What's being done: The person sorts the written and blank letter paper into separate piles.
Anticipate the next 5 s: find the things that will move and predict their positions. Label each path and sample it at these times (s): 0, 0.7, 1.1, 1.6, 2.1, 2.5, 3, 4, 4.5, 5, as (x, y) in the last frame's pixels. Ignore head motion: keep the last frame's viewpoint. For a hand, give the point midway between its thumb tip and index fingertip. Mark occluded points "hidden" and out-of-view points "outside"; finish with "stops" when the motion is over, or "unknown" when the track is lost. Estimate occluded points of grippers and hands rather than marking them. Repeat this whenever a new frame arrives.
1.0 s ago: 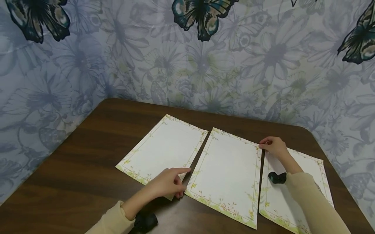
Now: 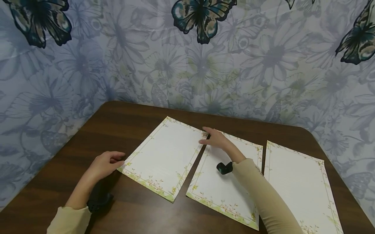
floral-bordered letter paper with writing: (165, 157) (164, 155) (164, 155) (164, 155) (164, 155) (164, 153) (165, 149) (189, 145) (216, 159) (231, 167)
left hand: (120, 159) (118, 160) (121, 157) (123, 157) (126, 159) (123, 162) (121, 162) (140, 162) (168, 174) (185, 180)

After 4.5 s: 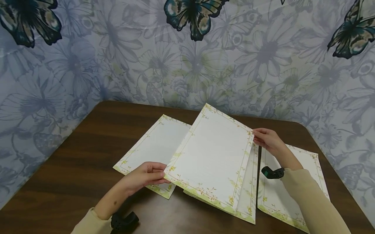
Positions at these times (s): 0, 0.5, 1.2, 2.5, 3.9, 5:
floral-bordered letter paper with writing: (212, 156) (227, 164) (224, 172) stops
left hand: (164, 172) (181, 178) (183, 180) (178, 174) (115, 156) (116, 161)
right hand: (248, 132) (259, 139) (253, 141) (252, 139) (185, 139) (195, 127)

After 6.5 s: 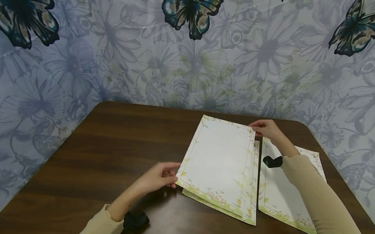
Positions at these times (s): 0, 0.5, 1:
floral-bordered letter paper with writing: (220, 162) (224, 171) (225, 172)
left hand: (175, 171) (183, 181) (184, 180)
right hand: (246, 127) (250, 137) (251, 139)

